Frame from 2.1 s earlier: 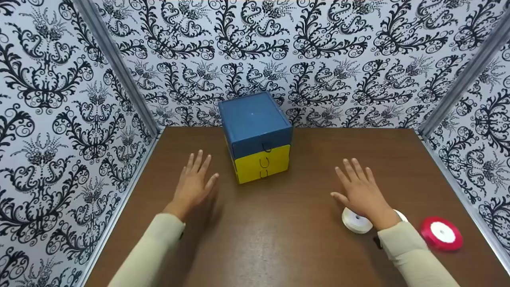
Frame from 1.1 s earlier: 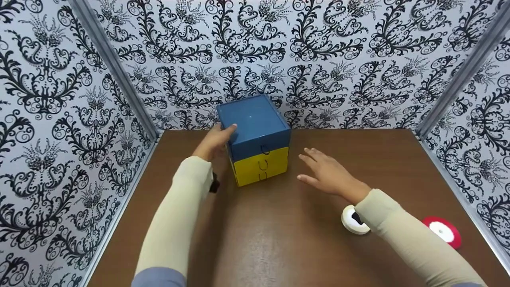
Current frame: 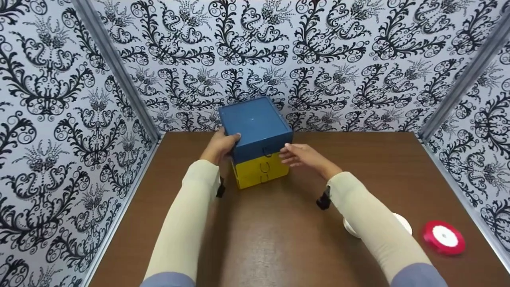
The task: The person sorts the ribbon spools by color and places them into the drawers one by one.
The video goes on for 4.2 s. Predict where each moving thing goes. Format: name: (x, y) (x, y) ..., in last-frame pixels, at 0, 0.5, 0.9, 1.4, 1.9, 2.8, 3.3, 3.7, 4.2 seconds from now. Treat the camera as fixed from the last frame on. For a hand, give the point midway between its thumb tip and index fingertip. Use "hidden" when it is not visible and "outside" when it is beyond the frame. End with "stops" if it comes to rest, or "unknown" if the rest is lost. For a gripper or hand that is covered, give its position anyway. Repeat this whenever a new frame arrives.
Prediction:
blue plastic drawer: (263, 148) (263, 148) (263, 148) (262, 147) (262, 147) (267, 154) (269, 157) (270, 162) (273, 166)
right hand: (284, 151) (270, 151) (262, 155) (261, 158) (262, 161) (267, 172) (269, 179) (273, 188) (278, 196)

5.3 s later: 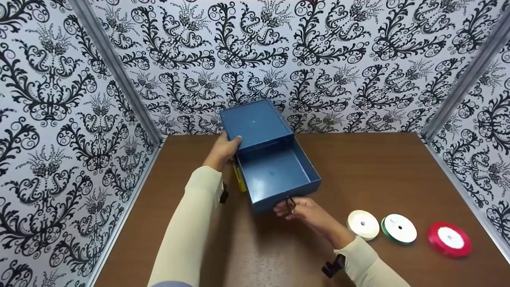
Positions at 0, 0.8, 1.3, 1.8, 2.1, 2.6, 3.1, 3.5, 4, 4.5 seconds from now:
right hand: (286, 212) (298, 206) (325, 199) (374, 194) (397, 199) (381, 210) (358, 219) (356, 223) (355, 225) (353, 220)

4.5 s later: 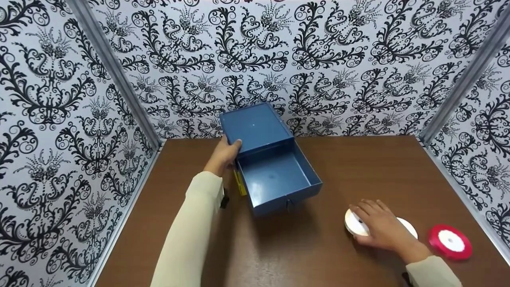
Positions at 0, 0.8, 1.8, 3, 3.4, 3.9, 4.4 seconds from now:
cream ribbon spool: (360, 222) (360, 207) (354, 177) (305, 163) (295, 162) (286, 164) (277, 165)
right hand: (354, 223) (354, 209) (349, 182) (301, 169) (291, 167) (281, 169) (273, 170)

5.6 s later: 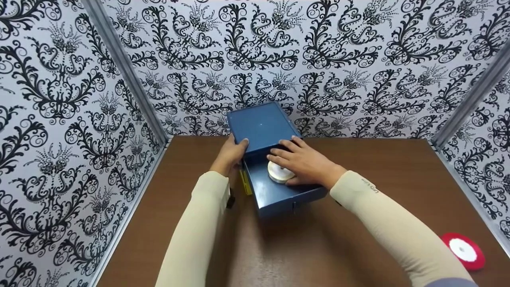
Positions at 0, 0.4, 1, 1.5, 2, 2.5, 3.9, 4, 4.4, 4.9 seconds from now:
blue plastic drawer: (283, 185) (283, 185) (283, 185) (283, 185) (283, 185) (283, 185) (283, 179) (282, 177) (279, 168) (275, 159)
right hand: (278, 172) (283, 173) (316, 173) (328, 191) (318, 208) (301, 212) (286, 211) (285, 207) (280, 193) (272, 176)

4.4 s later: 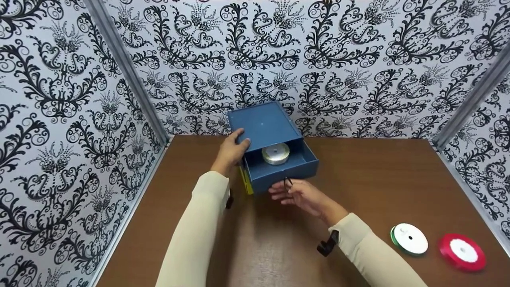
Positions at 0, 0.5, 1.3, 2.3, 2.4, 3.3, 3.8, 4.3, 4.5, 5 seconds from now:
blue plastic drawer: (280, 167) (276, 159) (273, 152) stops
yellow plastic drawer: hidden (267, 171) (267, 171) (267, 171) (267, 171) (274, 168) (276, 172) (278, 177) (278, 180) (281, 186)
right hand: (281, 192) (273, 176) (269, 165) (283, 174) (279, 176) (268, 180) (271, 187) (276, 198) (279, 202) (286, 215)

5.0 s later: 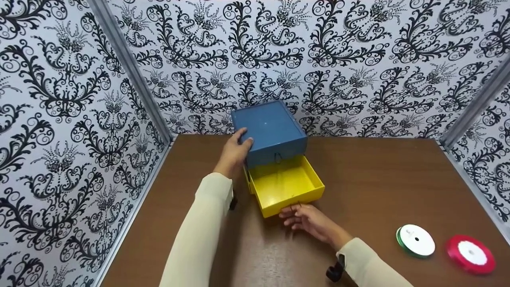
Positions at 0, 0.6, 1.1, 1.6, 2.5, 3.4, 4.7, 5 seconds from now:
green ribbon spool: (415, 241) (415, 241) (415, 241) (415, 241) (415, 241) (411, 241) (408, 237) (398, 228)
right hand: (289, 215) (293, 227) (293, 232) (306, 229) (390, 215) (401, 237) (400, 234) (391, 227)

